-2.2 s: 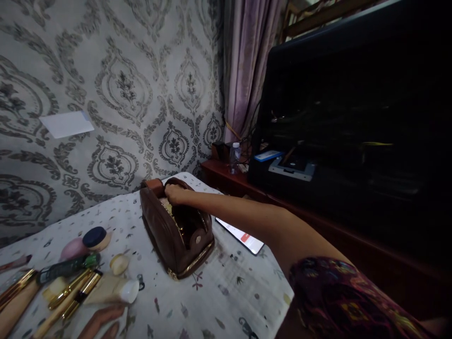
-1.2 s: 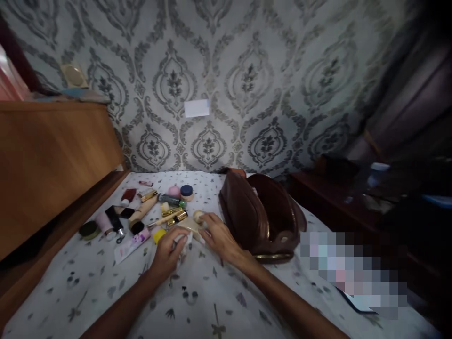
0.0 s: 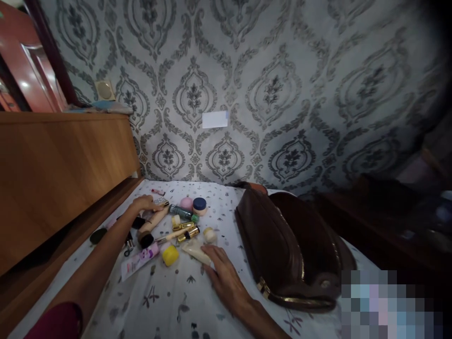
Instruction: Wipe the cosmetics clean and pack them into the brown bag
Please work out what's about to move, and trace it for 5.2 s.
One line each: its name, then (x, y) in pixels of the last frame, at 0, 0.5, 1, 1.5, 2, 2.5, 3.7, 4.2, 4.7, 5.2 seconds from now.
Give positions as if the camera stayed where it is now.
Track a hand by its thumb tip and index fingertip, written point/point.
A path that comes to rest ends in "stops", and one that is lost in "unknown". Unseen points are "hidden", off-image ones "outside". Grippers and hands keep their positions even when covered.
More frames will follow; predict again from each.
gold compact with glittery lid: (160, 202) (163, 198) (199, 256) (190, 287) (190, 289) (190, 291) (199, 306) (201, 303) (202, 306) (207, 294)
white wipe: hidden hidden hidden (162, 264) (169, 267) (165, 273) (185, 300) (185, 298) (183, 300) (197, 309)
left hand: (158, 202)/(155, 200) (165, 210)/(160, 196) (195, 275)/(194, 240) (173, 253)/(173, 245) (178, 263)/(183, 259) (174, 262)/(175, 258) (187, 297)/(193, 292) (189, 296)/(195, 295) (184, 300)/(191, 293) (196, 310)/(206, 305)
right hand: (209, 265)/(199, 249) (210, 260)/(204, 246) (206, 268)/(204, 255) (202, 292)/(194, 273) (203, 284)/(197, 269) (200, 297)/(196, 265) (190, 337)/(192, 270) (192, 337)/(195, 262) (192, 329)/(194, 266) (209, 293)/(205, 267)

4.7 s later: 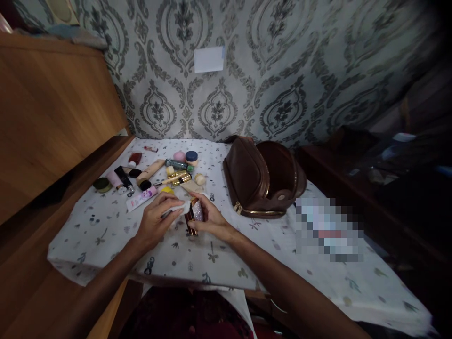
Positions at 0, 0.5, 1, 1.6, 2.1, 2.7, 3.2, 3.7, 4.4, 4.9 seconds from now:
gold compact with glittery lid: (194, 216) (198, 208) (198, 199) (196, 208) (200, 202) (193, 205) (198, 198) (196, 199) (196, 199) (186, 221)
white wipe: (180, 209) (191, 212) (195, 217) (176, 205) (183, 213) (171, 202) (182, 215) (176, 213) (191, 219) (167, 226)
left hand: (181, 209)/(186, 205) (190, 213)/(197, 210) (192, 221)/(202, 217) (180, 203)/(183, 199) (186, 210)/(191, 207) (175, 200)/(175, 196) (184, 215)/(186, 214) (179, 209)/(179, 207) (190, 222)/(197, 219) (170, 226)/(173, 227)
right hand: (188, 224)/(188, 194) (199, 203)/(196, 194) (203, 197)/(201, 196) (197, 209)/(193, 199) (200, 197)/(200, 196) (196, 206)/(193, 201) (199, 202)/(197, 195) (201, 197)/(197, 199) (198, 206)/(196, 206) (186, 231)/(186, 210)

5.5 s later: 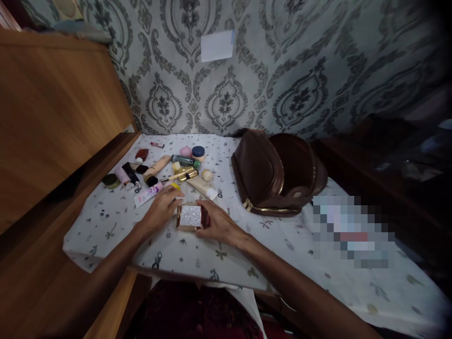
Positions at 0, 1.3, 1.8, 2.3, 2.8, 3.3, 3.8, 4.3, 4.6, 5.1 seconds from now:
gold compact with glittery lid: (190, 217) (192, 216) (200, 216) (193, 216) (190, 217) (198, 216) (191, 216) (194, 216) (190, 216) (191, 214)
white wipe: (179, 200) (194, 200) (203, 220) (194, 206) (177, 208) (199, 213) (180, 216) (190, 211) (175, 219) (199, 229)
left hand: (181, 198)/(185, 199) (193, 200)/(197, 205) (203, 216)/(205, 226) (195, 203)/(198, 209) (180, 206)/(183, 208) (200, 208)/(201, 217) (183, 216)/(185, 220) (192, 210)/(195, 215) (179, 219)/(181, 220) (202, 225)/(203, 234)
right hand: (196, 232)/(192, 202) (197, 232)/(202, 186) (198, 232)/(203, 184) (197, 234)/(201, 186) (198, 234)/(201, 185) (197, 233)/(201, 186) (196, 234)/(200, 186) (196, 234)/(200, 186) (199, 233)/(197, 189) (198, 233)/(198, 189)

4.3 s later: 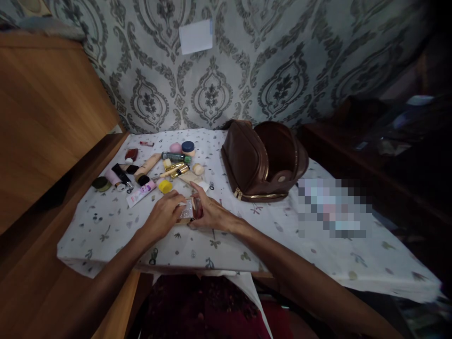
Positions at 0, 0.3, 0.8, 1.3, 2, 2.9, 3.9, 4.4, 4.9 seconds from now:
gold compact with glittery lid: (186, 210) (182, 211) (183, 209) (182, 211) (182, 212) (180, 212) (180, 217) (179, 211) (183, 208)
white wipe: (182, 205) (167, 215) (191, 221) (173, 224) (168, 214) (164, 201) (177, 211) (160, 205) (167, 216)
left hand: (184, 204)/(187, 209) (171, 214)/(174, 215) (194, 218)/(196, 226) (173, 226)/(178, 227) (173, 212)/(175, 212) (164, 197)/(166, 195) (174, 213)/(180, 210) (164, 204)/(165, 200) (169, 215)/(172, 216)
right hand: (189, 227)/(190, 180) (192, 226)/(187, 183) (191, 226)/(188, 183) (191, 228)/(185, 185) (191, 228)/(183, 188) (187, 198)/(191, 212) (182, 224)/(189, 218) (182, 218)/(190, 213) (184, 210)/(182, 193)

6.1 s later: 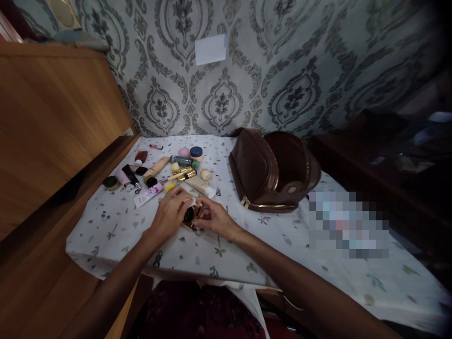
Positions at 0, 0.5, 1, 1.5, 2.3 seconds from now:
white wipe: (191, 202) (192, 205) (191, 227) (189, 210) (174, 208)
left hand: (190, 198)/(194, 202) (192, 202)/(196, 204) (188, 229)/(195, 233) (189, 209)/(192, 211) (176, 205)/(178, 207)
right hand: (190, 224)/(190, 203) (200, 200)/(189, 199) (194, 211)/(191, 199) (197, 205)/(190, 201) (197, 204)/(192, 200)

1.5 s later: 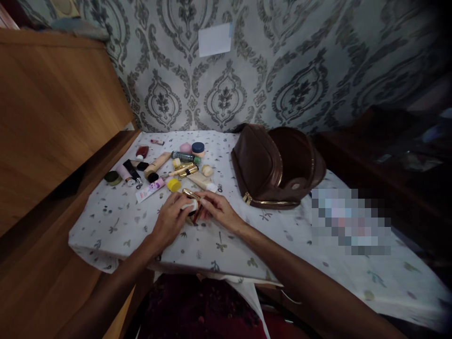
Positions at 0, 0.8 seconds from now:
white wipe: (191, 205) (176, 203)
left hand: (191, 204)/(194, 206) (178, 200)/(180, 202)

